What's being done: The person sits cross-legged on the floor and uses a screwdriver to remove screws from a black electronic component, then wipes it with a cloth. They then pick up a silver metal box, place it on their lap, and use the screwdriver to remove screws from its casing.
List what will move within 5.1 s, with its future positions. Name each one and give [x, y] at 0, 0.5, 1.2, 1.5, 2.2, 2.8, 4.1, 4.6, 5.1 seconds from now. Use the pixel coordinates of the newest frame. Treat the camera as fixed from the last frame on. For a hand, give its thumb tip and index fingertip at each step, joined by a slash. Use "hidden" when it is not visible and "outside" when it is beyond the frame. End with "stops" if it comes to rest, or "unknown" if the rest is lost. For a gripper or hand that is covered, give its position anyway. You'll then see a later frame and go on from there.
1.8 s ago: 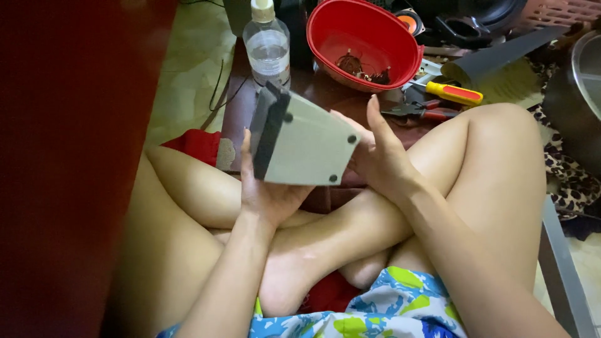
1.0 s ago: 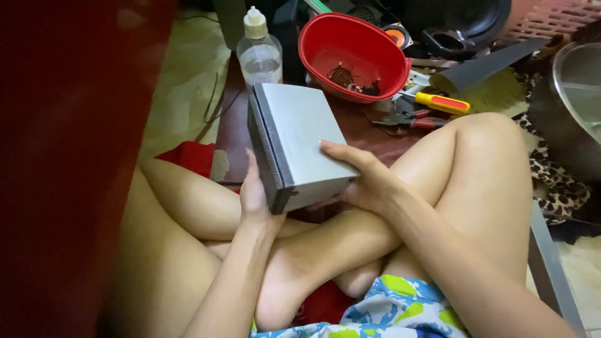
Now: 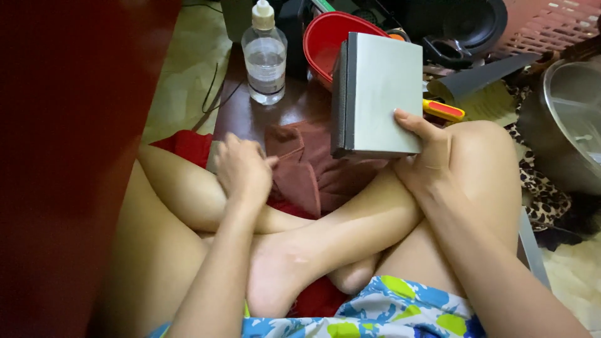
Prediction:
silver speaker box: [377, 96] [378, 98] [336, 134] [328, 134] [329, 141] [329, 141] [326, 145] [333, 148] [331, 149]
yellow and red screwdriver: [440, 110] [440, 110] [440, 110] [440, 110] [429, 111] [425, 112] [410, 76] [410, 63] [351, 54]
reddish-brown cloth: [312, 167] [312, 171] [287, 171] [295, 182] [297, 183] [299, 185] [300, 197] stops
left hand: [272, 160]/[258, 164] [288, 147]/[262, 147] [239, 129]/[228, 123] [277, 175]/[269, 146] [283, 167]/[273, 173] [280, 185]/[279, 178] [321, 157]/[319, 99] [335, 162]/[305, 123] [330, 167]/[299, 124]
right hand: [395, 110]/[399, 111] [394, 110]/[398, 111] [335, 145]/[358, 94] [329, 147]/[346, 97] [420, 114]/[429, 103] [423, 115]/[436, 105] [403, 67]/[415, 60] [427, 34]/[431, 56] [343, 31]/[365, 38]

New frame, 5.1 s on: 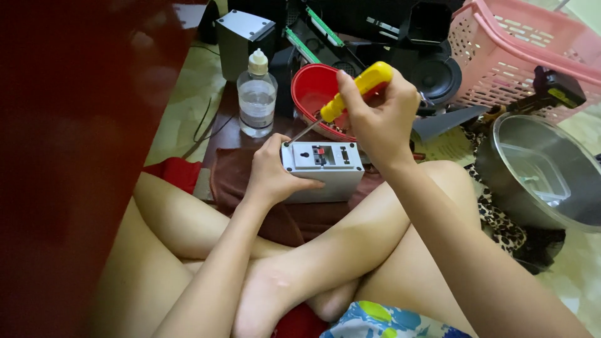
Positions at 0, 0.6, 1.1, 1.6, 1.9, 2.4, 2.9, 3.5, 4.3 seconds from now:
yellow and red screwdriver: [351, 95] [286, 105] [285, 108] [292, 115] [288, 116] [291, 106] [286, 113] [285, 107] [287, 114]
left hand: [320, 186]/[292, 147] [310, 157]/[294, 128] [291, 137]/[288, 129] [296, 142]/[289, 134] [294, 138]/[287, 135] [294, 132]/[291, 109] [300, 129]/[281, 116] [294, 133]/[289, 114] [294, 131]/[289, 107]
right hand: [339, 74]/[356, 80] [268, 108]/[286, 96] [262, 81]/[279, 76] [275, 75]/[309, 92] [281, 101]/[297, 91] [284, 118]/[288, 106] [272, 72]/[308, 79] [294, 103]/[280, 99] [284, 104]/[284, 106]

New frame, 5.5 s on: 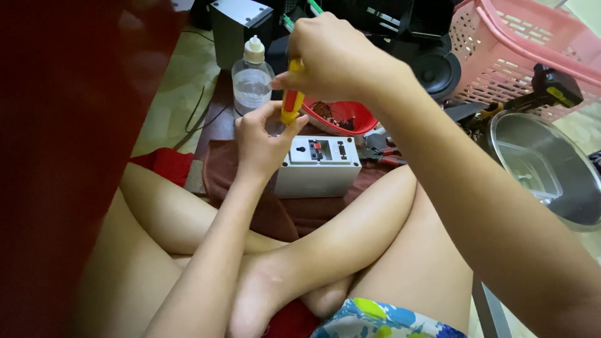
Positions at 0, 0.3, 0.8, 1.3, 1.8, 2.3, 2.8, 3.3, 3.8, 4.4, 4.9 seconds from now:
yellow and red screwdriver: [293, 97] [295, 95] [293, 96] [291, 92] [375, 45] [459, 48] [334, 142] [367, 150] [365, 154] [362, 153] [328, 138]
left hand: [303, 122]/[292, 107] [297, 123]/[291, 105] [298, 125]/[291, 108] [297, 123]/[289, 109] [289, 198]/[282, 146] [307, 181]/[293, 139] [315, 191]/[308, 133] [288, 130]/[294, 132] [289, 135]/[292, 137] [279, 132]/[295, 139] [263, 132]/[283, 140]
right hand: [284, 85]/[304, 68] [275, 79]/[300, 65] [276, 81]/[307, 72] [290, 91]/[288, 75] [363, 18]/[372, 33] outside/[448, 24] [320, 190]/[317, 135] [339, 186]/[335, 131] [339, 192]/[333, 138] [336, 188]/[331, 134] [313, 173]/[312, 129]

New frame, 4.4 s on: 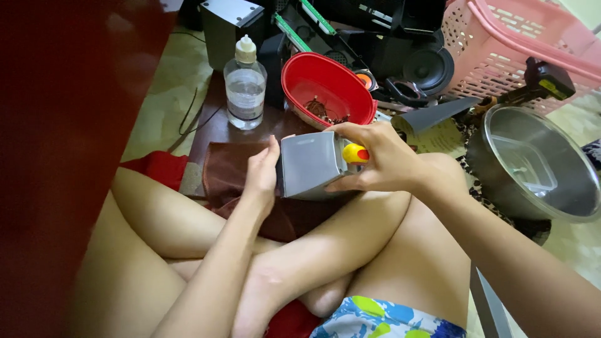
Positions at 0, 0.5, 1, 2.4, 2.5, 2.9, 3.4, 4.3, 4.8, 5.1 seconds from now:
silver speaker box: [317, 166] [306, 159] [308, 171] [304, 173] stops
yellow and red screwdriver: [356, 154] [322, 139] [293, 141] [287, 126] [292, 123] [292, 128] [300, 125] [300, 124] [299, 123] [302, 128]
left hand: [272, 134]/[289, 140] [256, 133]/[277, 140] [268, 138]/[262, 119] [306, 184]/[278, 131] [305, 185]/[279, 133] [303, 175]/[294, 148] [297, 164]/[293, 154] [300, 153]/[296, 133] [303, 150]/[297, 134] [302, 158]/[300, 138]
right hand: [330, 190]/[325, 135] [306, 175]/[305, 130] [286, 180]/[283, 145] [257, 103]/[267, 130] [262, 109]/[271, 130] [261, 124]/[261, 125] [264, 126]/[288, 99] [281, 115]/[317, 100] [288, 118]/[304, 100] [280, 120]/[319, 111]

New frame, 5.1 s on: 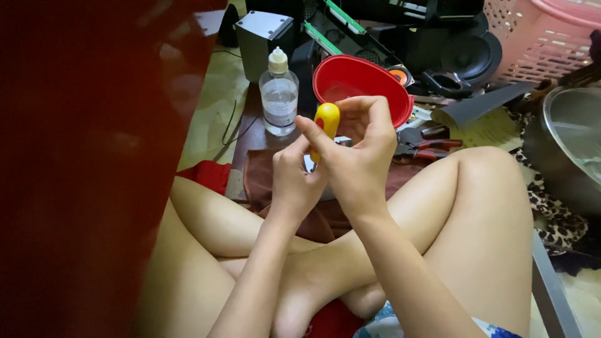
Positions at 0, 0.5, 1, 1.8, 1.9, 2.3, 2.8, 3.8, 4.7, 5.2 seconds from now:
yellow and red screwdriver: [324, 131] [317, 127] [320, 125] [312, 125] [313, 124] [321, 128] [317, 129] [309, 130] [306, 133] [313, 134]
left hand: [326, 159]/[323, 140] [326, 150]/[318, 136] [329, 148]/[322, 137] [318, 148]/[317, 144] [320, 146]/[316, 142] [321, 148]/[321, 144] [322, 149]/[315, 134] [322, 190]/[291, 143] stops
right hand: [301, 124]/[338, 112] [309, 131]/[332, 114] [315, 121]/[330, 97] [304, 129]/[327, 96] [308, 127]/[322, 98] [302, 128]/[329, 99] [299, 128]/[322, 107] [286, 111]/[326, 107] [297, 138]/[307, 118] [291, 129]/[317, 113]

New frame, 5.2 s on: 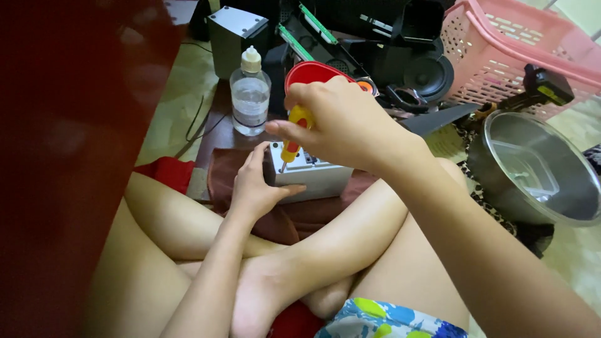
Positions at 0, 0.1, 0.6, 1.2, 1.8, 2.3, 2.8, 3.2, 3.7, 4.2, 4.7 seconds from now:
yellow and red screwdriver: [295, 135] [298, 134] [296, 128] [297, 127] [345, 62] [317, 84] [282, 99] [287, 101] [286, 107] stops
right hand: [275, 129]/[300, 116] [272, 118]/[316, 122] [277, 111]/[307, 118] [274, 132]/[291, 127] [338, 33]/[352, 38] [313, 59]/[330, 66] [265, 83]/[291, 85] [271, 88]/[295, 86] [263, 90]/[291, 93] [272, 93]/[271, 81] [268, 82]/[280, 91]

